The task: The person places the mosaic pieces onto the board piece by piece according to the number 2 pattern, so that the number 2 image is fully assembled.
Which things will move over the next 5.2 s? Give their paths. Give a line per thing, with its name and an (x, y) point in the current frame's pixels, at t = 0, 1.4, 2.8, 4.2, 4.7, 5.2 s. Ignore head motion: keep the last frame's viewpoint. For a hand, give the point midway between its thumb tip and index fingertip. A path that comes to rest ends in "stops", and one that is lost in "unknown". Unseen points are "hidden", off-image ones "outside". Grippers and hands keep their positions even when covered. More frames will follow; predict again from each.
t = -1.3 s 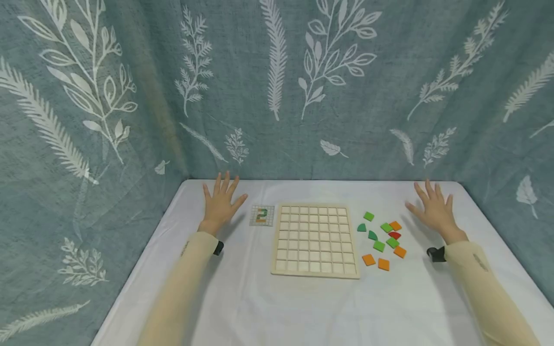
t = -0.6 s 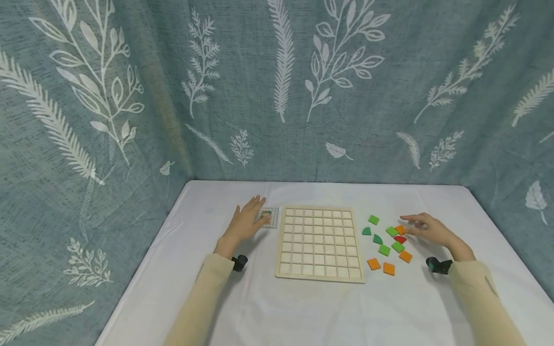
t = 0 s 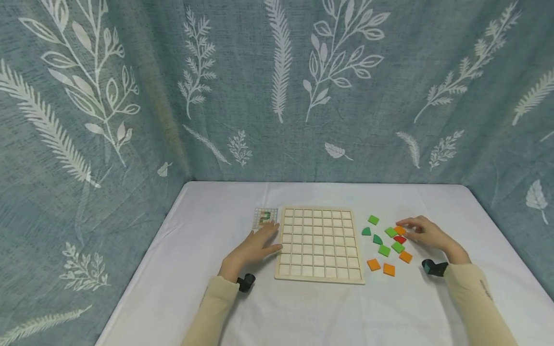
orange square tile: (400, 231) (369, 218) (324, 216) (308, 220) stops
left hand: (269, 232) (273, 254) (272, 254) unknown
right hand: (386, 228) (356, 219) (313, 215) (297, 219) stops

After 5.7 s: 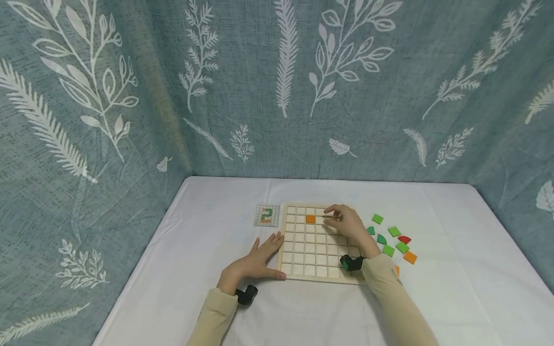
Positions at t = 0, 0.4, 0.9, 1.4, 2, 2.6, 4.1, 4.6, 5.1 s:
light green square tile: (377, 219) (377, 219) (377, 219) (377, 219) (377, 219) (377, 218) (350, 214) (335, 215) (326, 217)
right hand: (312, 215) (322, 214) (341, 211) (354, 209) (364, 214) (367, 218) (339, 211) (326, 213) (316, 215)

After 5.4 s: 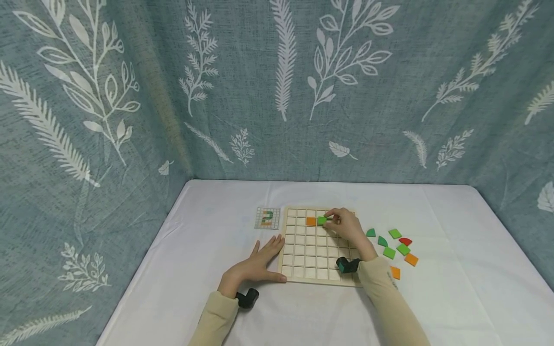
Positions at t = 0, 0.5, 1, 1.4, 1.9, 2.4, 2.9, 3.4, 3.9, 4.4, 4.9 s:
right hand: (312, 219) (311, 220) (310, 220) (312, 220) (320, 217) (329, 217) (336, 221) (347, 224) (357, 229) stops

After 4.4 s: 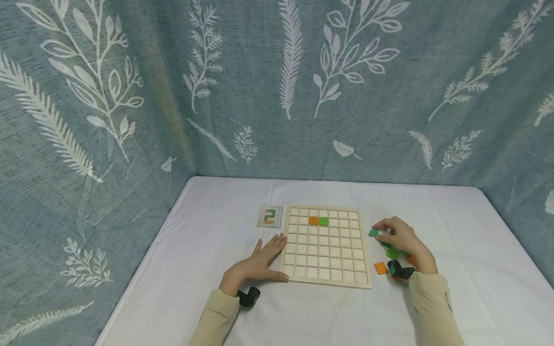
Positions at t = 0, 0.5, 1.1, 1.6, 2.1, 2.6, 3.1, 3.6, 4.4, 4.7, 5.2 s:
dark green quarter-circle tile: (374, 233) (372, 229) (364, 224) (357, 221) (350, 220) (341, 219) (336, 221) stops
right hand: (360, 231) (360, 228) (350, 224) (345, 222) (337, 223) (328, 220) (324, 221) (323, 221) (323, 219) (322, 220) (329, 220)

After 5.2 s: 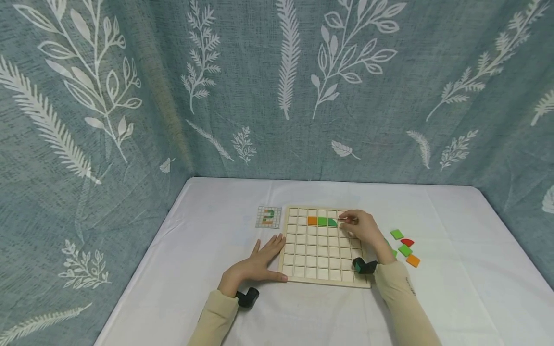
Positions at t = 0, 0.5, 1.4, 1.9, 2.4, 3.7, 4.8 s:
light green square tile: hidden (398, 234) (398, 234) (398, 234) (397, 233) (375, 225) (343, 226)
right hand: (327, 220) (341, 221) (368, 226) (378, 230) (384, 233) (363, 224) (332, 225)

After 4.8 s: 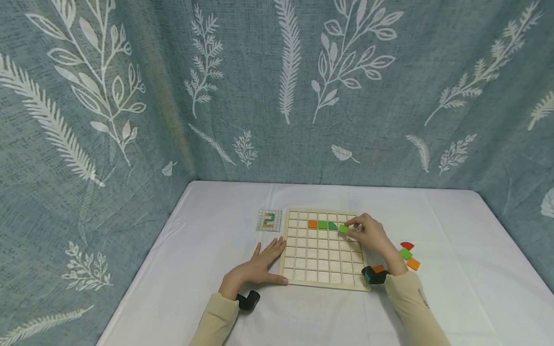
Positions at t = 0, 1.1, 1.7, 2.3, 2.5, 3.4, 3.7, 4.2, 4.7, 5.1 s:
light green square tile: (344, 229) (333, 234) stops
right hand: (333, 227) (322, 232) (324, 232) (339, 231) (344, 231) (363, 238) (368, 240) (369, 240) (364, 241) (361, 242)

